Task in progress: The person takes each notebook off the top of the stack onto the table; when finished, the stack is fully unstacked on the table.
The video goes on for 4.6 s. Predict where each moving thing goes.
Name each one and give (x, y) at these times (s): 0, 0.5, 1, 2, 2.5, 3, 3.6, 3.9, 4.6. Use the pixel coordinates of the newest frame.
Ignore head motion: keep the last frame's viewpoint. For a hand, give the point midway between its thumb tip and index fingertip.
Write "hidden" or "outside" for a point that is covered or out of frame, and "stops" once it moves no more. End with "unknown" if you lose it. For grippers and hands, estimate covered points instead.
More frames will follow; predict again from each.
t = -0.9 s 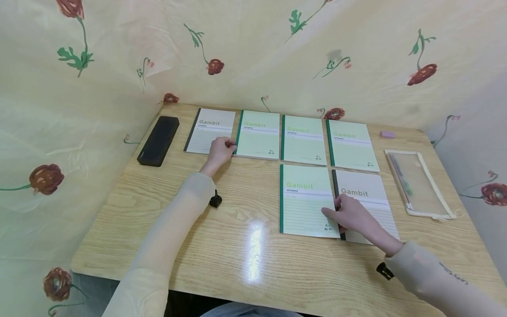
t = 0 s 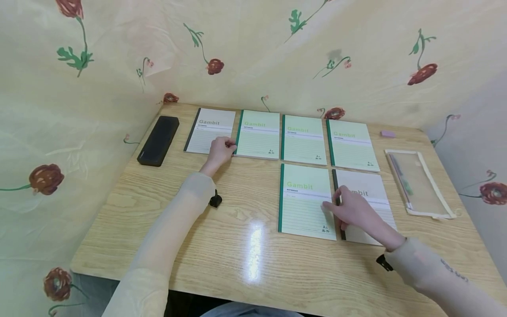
green Gambit notebook: (258, 135) (258, 135) (258, 135) (258, 135) (258, 135) (259, 134) (268, 136) (272, 141) (265, 172)
right hand: (337, 204) (331, 182) (312, 163) (284, 143) (282, 143) (284, 142) (294, 137) (298, 143) (294, 180)

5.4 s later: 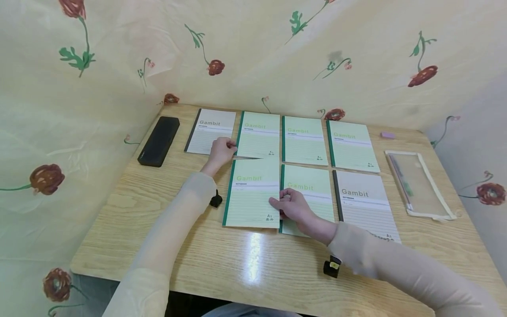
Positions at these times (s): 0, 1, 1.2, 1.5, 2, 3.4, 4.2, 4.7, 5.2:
right hand: (283, 199) (283, 206) (283, 206) (283, 207) (284, 206) (288, 151) stops

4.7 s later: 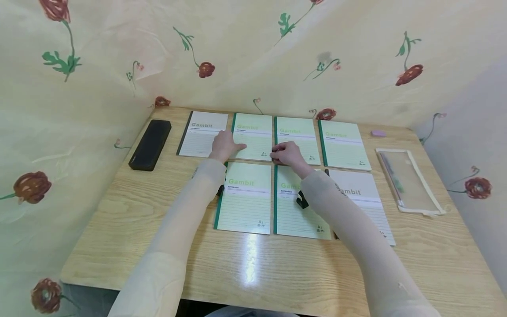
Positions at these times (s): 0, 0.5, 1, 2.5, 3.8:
green Gambit notebook: (252, 137) (250, 136) (233, 127) (184, 186) hidden
left hand: (249, 146) (242, 140) (224, 126) (173, 189) unknown

